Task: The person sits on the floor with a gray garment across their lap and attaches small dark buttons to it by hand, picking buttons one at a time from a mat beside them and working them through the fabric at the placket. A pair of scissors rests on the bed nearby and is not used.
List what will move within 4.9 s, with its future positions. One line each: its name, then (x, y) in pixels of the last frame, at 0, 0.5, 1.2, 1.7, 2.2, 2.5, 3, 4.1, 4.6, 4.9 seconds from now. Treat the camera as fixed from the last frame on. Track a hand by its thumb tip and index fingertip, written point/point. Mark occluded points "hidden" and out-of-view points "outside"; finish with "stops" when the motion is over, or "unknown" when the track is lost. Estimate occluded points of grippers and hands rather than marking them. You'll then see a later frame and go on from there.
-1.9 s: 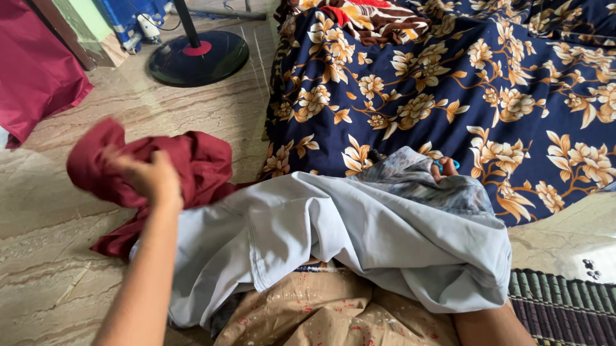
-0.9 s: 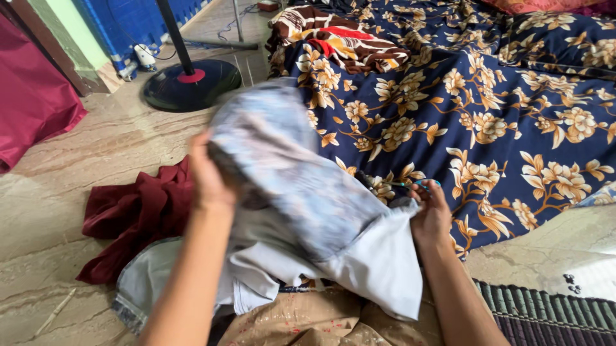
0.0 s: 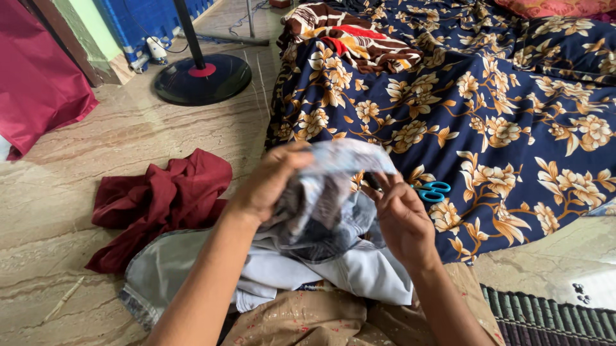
gray patterned shirt: (308, 226) (309, 232) (324, 219) (323, 231) (306, 229) (298, 240) (302, 272) (274, 255) (275, 252) (281, 248)
left hand: (311, 162)/(327, 162) (314, 201)/(310, 191) (242, 182)/(241, 173) (332, 181)/(332, 185) (250, 164)/(275, 172) (225, 175)/(240, 192) (336, 254)/(340, 212) (375, 191)/(376, 190) (361, 191)/(362, 193) (366, 195)/(367, 197)
right hand: (388, 201)/(382, 208) (397, 168)/(392, 173) (509, 119)/(498, 119) (400, 157)/(391, 160) (392, 172)/(384, 180) (406, 167)/(395, 175) (400, 185)/(389, 191) (374, 195)/(367, 195) (529, 253)/(604, 261) (536, 253)/(593, 258)

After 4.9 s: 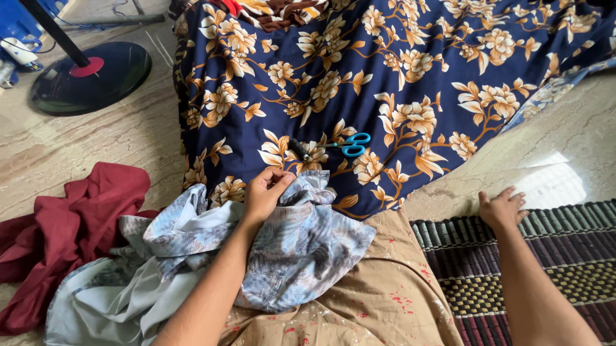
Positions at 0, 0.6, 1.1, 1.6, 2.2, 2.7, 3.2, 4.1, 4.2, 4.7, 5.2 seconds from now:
gray patterned shirt: (217, 250) (214, 245) (208, 243) (202, 244) (196, 240) (198, 240) (197, 242) (203, 239) stops
bunch of small dark buttons: hidden hidden (419, 200) (411, 188) stops
left hand: (296, 167)/(298, 169) (300, 170)/(302, 171) (293, 168)/(294, 169) (269, 155)/(275, 157) (270, 153)/(273, 154) (280, 155)/(281, 160) (276, 156)/(278, 161) (281, 156)/(284, 156) (287, 158)/(289, 158) (281, 156)/(282, 158) (257, 149)/(264, 147)
right hand: (473, 180)/(522, 171) (448, 195)/(460, 180) (429, 198)/(432, 186) (413, 175)/(407, 164) (282, 162)/(284, 157) (413, 186)/(419, 184) (412, 183)/(417, 184) (297, 156)/(289, 151) (300, 157)/(294, 152) (289, 167)/(291, 164) (310, 158)/(310, 160)

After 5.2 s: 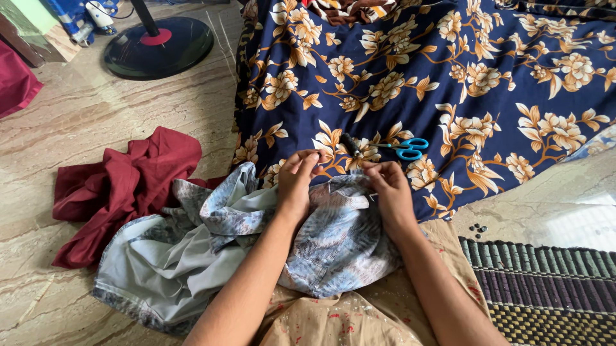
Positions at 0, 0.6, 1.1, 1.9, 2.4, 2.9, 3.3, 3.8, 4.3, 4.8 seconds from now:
gray patterned shirt: (248, 238) (254, 240) (258, 237) (261, 236) (265, 233) (268, 229) (270, 230) (271, 234) (287, 237) (291, 234)
left hand: (317, 153)/(323, 152) (339, 175)/(333, 176) (337, 172)/(336, 171) (341, 169)/(340, 173) (351, 173)/(349, 171) (359, 170)/(352, 167) (370, 182)/(363, 179) (396, 249)/(388, 240) (339, 174)/(339, 174) (287, 144)/(289, 144)
right hand: (367, 171)/(366, 173) (359, 184)/(362, 184) (370, 171)/(374, 170) (369, 173)/(373, 171) (379, 169)/(382, 168) (378, 166)/(383, 165) (377, 165)/(383, 167) (389, 165)/(396, 168) (387, 172)/(394, 176) (370, 185)/(377, 185)

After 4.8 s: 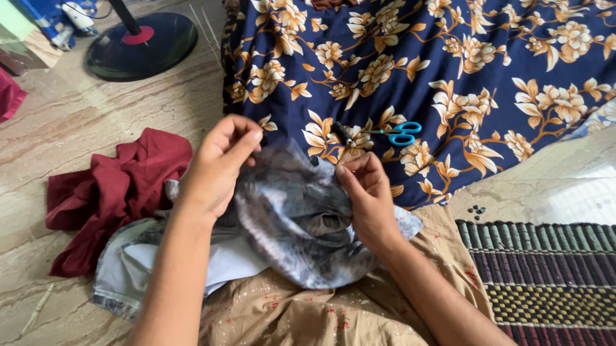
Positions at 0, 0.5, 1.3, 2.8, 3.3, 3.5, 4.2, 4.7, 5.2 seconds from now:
gray patterned shirt: (265, 226) (259, 235) (256, 239) (265, 237) (266, 233) (265, 232) (268, 231) stops
left hand: (253, 136)/(255, 136) (306, 171)/(300, 170) (320, 172)/(309, 170) (327, 174)/(317, 166) (332, 180)/(321, 170) (331, 179)/(322, 169) (327, 179)/(322, 174) stops

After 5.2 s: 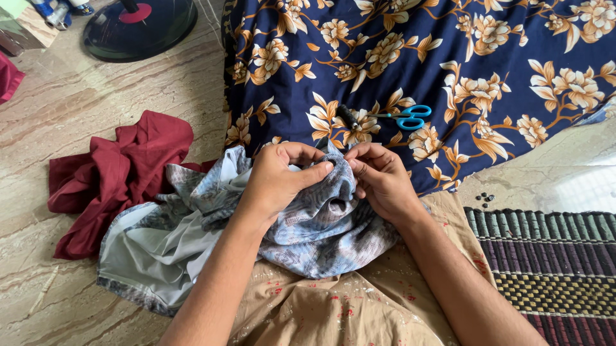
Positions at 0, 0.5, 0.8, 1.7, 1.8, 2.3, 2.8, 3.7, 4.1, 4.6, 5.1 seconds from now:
gray patterned shirt: (268, 221) (267, 228) (226, 216) (242, 211) (243, 210) (244, 208) (245, 206) (246, 203) (247, 201) (279, 207) (280, 204)
small dark button: hidden (327, 171) hidden hidden hidden (342, 163) (342, 158) (342, 160) (341, 161) (340, 154) (342, 153)
left hand: (329, 169)/(327, 163) (323, 178)/(318, 168) (330, 187)/(331, 183) (336, 176)/(333, 166) (337, 174)/(336, 166) (337, 168)/(332, 148) (336, 162)/(339, 153) (338, 166)/(342, 157) (336, 165)/(339, 154) (330, 160)/(335, 148) (332, 159)/(337, 148)

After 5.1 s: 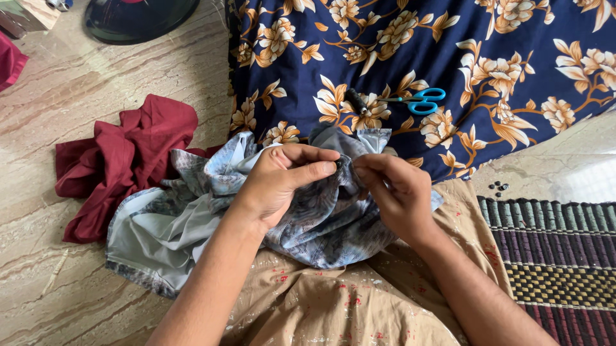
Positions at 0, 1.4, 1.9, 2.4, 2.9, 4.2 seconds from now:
gray patterned shirt: (269, 219) (275, 221) (241, 202) (236, 203) (236, 202) (225, 196)
left hand: (327, 170)/(333, 157) (332, 170)/(338, 158) (329, 174)/(336, 162) (323, 171)/(329, 157) (324, 174)/(331, 161) (311, 236)/(319, 230)
right hand: (363, 171)/(358, 165) (365, 165)/(356, 161) (361, 167)/(356, 162) (358, 166)/(353, 162) (360, 171)/(355, 163) (362, 212)/(352, 214)

